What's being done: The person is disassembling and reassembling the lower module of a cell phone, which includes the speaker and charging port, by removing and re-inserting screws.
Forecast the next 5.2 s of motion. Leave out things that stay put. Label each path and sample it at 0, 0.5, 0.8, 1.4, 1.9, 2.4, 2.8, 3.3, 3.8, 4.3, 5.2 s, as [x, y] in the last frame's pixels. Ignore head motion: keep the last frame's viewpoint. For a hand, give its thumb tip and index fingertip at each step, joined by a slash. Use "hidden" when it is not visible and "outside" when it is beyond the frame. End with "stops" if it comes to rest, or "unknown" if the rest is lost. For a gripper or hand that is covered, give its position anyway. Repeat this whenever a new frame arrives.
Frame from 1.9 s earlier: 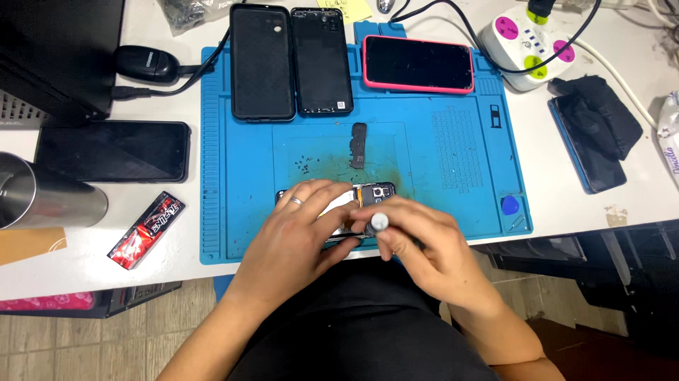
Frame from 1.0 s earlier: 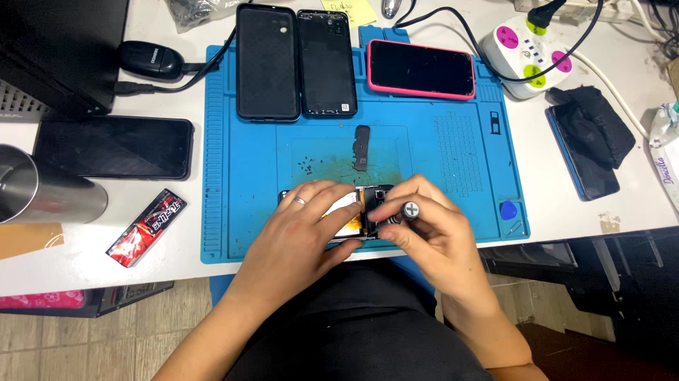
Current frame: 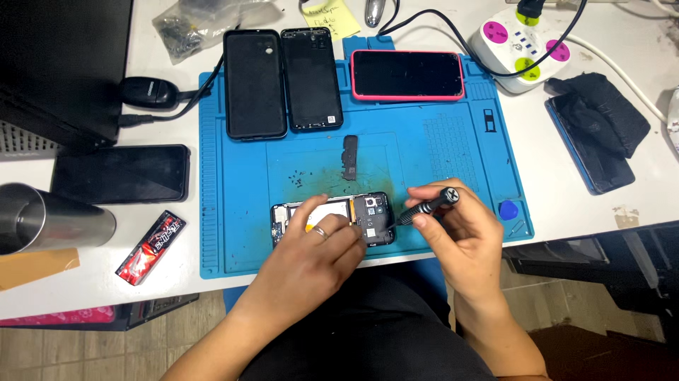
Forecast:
black precision screwdriver: [426, 207] [437, 205] [435, 202] [435, 200] [438, 194] [448, 193] [444, 195] [445, 197] [457, 197] [430, 194] [398, 188]
left hand: [358, 245]/[360, 244] [369, 239]/[364, 238] [367, 238]/[360, 240] [335, 217]/[335, 219] [281, 168]/[288, 167] [259, 168]/[273, 162] [260, 179]/[284, 177] [344, 246]/[338, 196] [344, 251]/[337, 208] [343, 250]/[344, 215] [342, 251]/[345, 217]
right hand: [414, 214]/[414, 194] [431, 207]/[427, 191] [430, 205]/[427, 188] [428, 202]/[424, 186] [431, 195]/[430, 178] [444, 193]/[444, 177] [441, 193]/[440, 178] [447, 196]/[441, 190] [463, 195]/[456, 190] [428, 196]/[422, 187] [392, 194]/[385, 181]

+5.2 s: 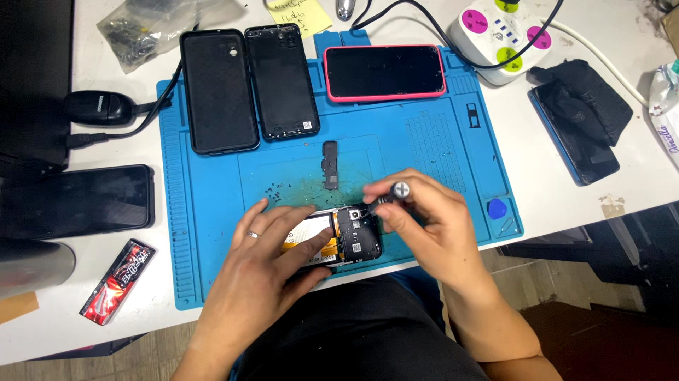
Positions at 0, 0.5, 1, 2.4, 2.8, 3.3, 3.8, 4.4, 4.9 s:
black precision screwdriver: [384, 200] [389, 200] [376, 196] [379, 202] [388, 194] [378, 194] [377, 201] [385, 186] [384, 178]
right hand: [377, 207]/[370, 194] [376, 208]/[364, 206] [373, 202]/[368, 200] [365, 213]/[363, 204] [370, 205]/[391, 194] [379, 197]/[360, 175] [367, 216]/[369, 191] [379, 197]/[376, 163] [382, 186]/[384, 174]

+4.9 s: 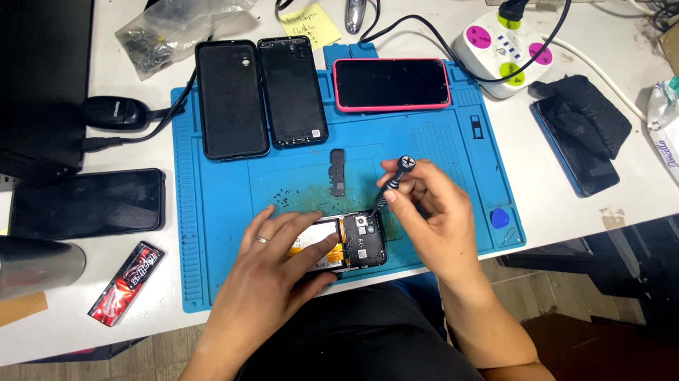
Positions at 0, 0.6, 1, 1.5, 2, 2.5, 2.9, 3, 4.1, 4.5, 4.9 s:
black precision screwdriver: [392, 185] [371, 171] [368, 170] [369, 170] [368, 171] [366, 171] [367, 171] [367, 171] [372, 170] [376, 174] [376, 178]
right hand: [389, 193]/[391, 181] [368, 170]/[360, 162] [366, 168]/[370, 171] [365, 169]/[356, 157] [366, 170]/[364, 168] [364, 168]/[354, 161] [365, 168]/[358, 163] [366, 169]/[365, 170] [369, 169]/[369, 168] [373, 178]/[379, 178] [375, 183]/[379, 183]

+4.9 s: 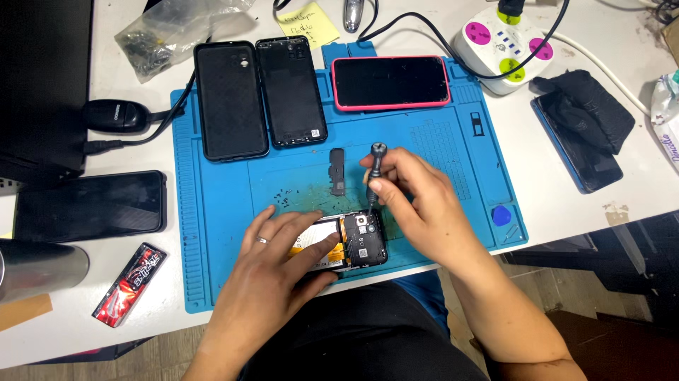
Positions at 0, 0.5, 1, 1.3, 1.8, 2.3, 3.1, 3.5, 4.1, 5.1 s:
black precision screwdriver: [375, 177] [382, 217] [392, 206] [399, 211] [407, 204] [403, 199] [408, 201] [422, 234] [416, 260] [412, 225]
right hand: [374, 182]/[378, 182] [388, 221]/[363, 208] [385, 221]/[375, 198] [394, 215]/[388, 208] [394, 215]/[396, 205] [391, 209]/[386, 196] [397, 209]/[394, 200] [406, 237]/[411, 228] [398, 257]/[403, 246] [396, 231]/[401, 219]

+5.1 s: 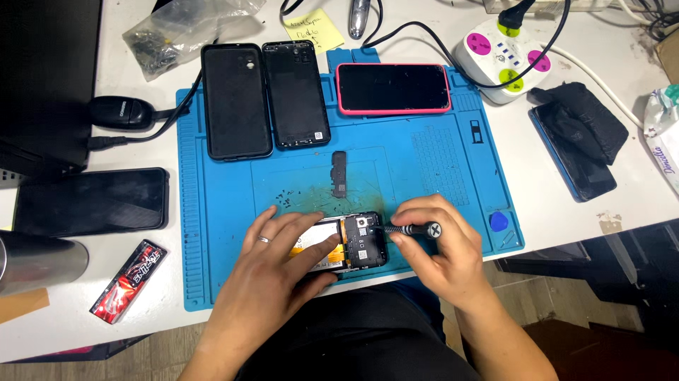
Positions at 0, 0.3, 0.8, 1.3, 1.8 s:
black precision screwdriver: [411, 230] [390, 251] [390, 272] [442, 237] [419, 213]
left hand: [336, 275]/[337, 240] [337, 275]/[338, 238] [336, 273]/[336, 242] [337, 277]/[339, 241] [365, 259]/[370, 218]
right hand: [395, 235]/[399, 223] [370, 252]/[379, 234] [365, 280]/[363, 279] [431, 242]/[432, 229] [404, 217]/[403, 208]

